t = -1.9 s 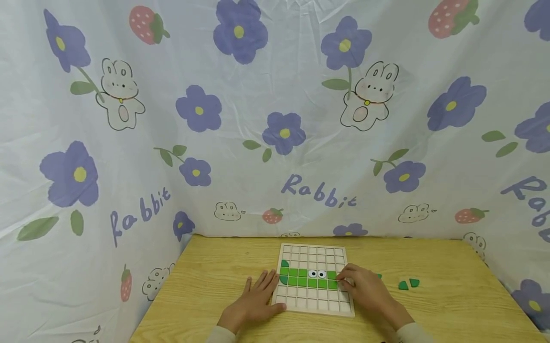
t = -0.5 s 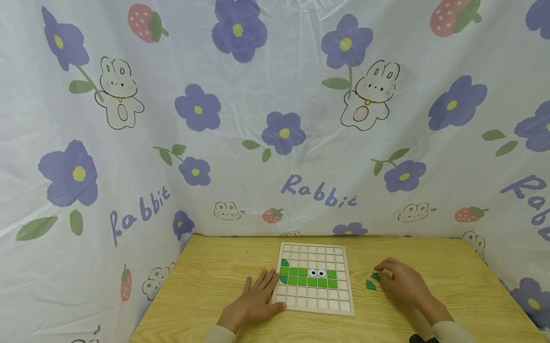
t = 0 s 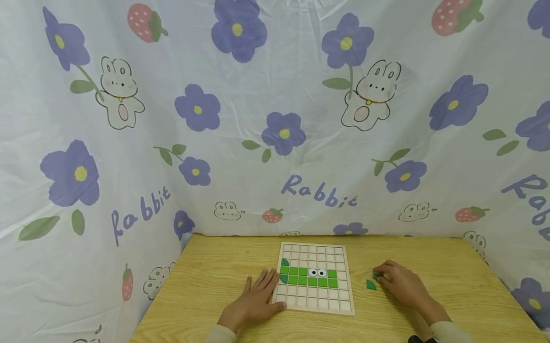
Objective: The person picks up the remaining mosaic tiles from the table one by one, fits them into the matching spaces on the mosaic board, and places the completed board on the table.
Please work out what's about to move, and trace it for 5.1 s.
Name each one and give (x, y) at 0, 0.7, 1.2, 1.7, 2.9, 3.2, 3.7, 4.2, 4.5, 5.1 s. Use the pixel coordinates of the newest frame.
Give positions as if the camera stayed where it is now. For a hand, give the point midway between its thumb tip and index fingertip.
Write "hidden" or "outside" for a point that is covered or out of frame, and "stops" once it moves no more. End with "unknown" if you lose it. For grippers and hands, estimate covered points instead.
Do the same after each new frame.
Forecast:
dark green quarter-circle tile: (376, 276) (379, 277) (383, 279) (382, 278) (364, 273) (353, 272) (343, 273) (341, 277) (341, 277) (340, 272)
right hand: (365, 274) (366, 276) (370, 277) (370, 276) (354, 269) (346, 268) (334, 266) (334, 271) (334, 274) (333, 268)

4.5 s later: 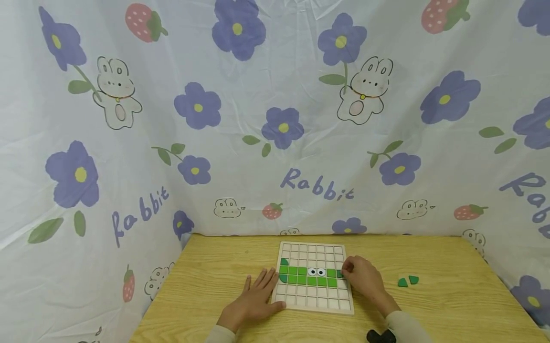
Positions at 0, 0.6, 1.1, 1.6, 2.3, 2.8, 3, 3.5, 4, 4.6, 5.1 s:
dark green quarter-circle tile: (340, 273) (339, 268) (341, 262) (340, 268) stops
right hand: (334, 270) (332, 264) (334, 257) (347, 256) (361, 265) (358, 271) (358, 272) (359, 274) (361, 273) (361, 268) (358, 266)

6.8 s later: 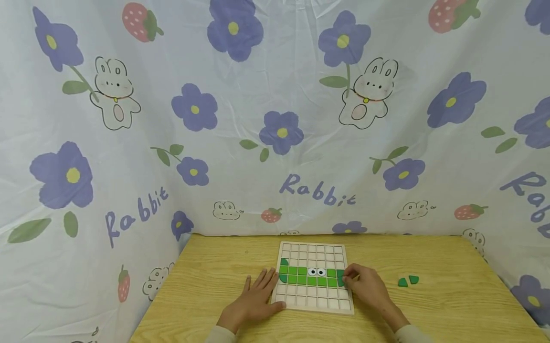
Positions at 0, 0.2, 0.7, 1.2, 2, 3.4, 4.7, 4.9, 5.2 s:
right hand: (334, 276) (333, 276) (334, 278) (334, 279) (349, 272) (392, 277) (382, 279) stops

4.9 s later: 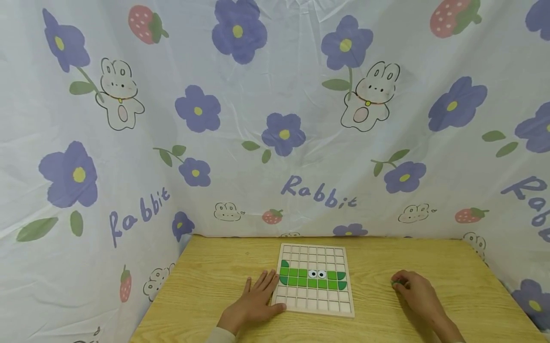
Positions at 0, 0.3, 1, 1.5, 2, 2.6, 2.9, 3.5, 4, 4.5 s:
dark green quarter-circle tile: (395, 284) (394, 282) (373, 278) (354, 278) (339, 278) (316, 281) (304, 285) (293, 288) stops
right hand: (382, 281) (380, 278) (362, 275) (345, 274) (328, 275) (305, 279) (296, 281) (284, 282) stops

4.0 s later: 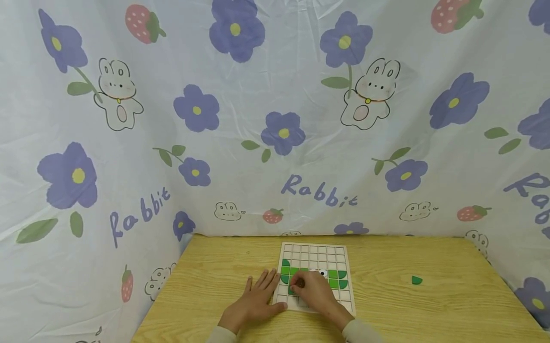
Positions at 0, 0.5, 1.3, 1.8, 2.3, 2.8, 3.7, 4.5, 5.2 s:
right hand: (283, 285) (284, 285) (284, 286) (286, 283) (302, 278) (326, 268) (370, 264) (404, 266) (409, 272)

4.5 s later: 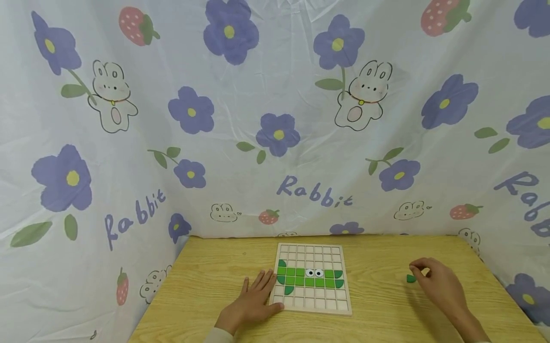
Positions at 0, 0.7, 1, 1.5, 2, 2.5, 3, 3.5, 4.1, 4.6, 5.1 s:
dark green quarter-circle tile: (411, 278) (411, 278) (411, 278) (410, 279) (407, 279) (409, 276) (405, 276) (391, 275) (367, 274) (345, 275) (331, 282)
right hand: (399, 265) (404, 271) (400, 274) (399, 277) (399, 277) (400, 274) (396, 270) (381, 270) (358, 270) (335, 270) (320, 279)

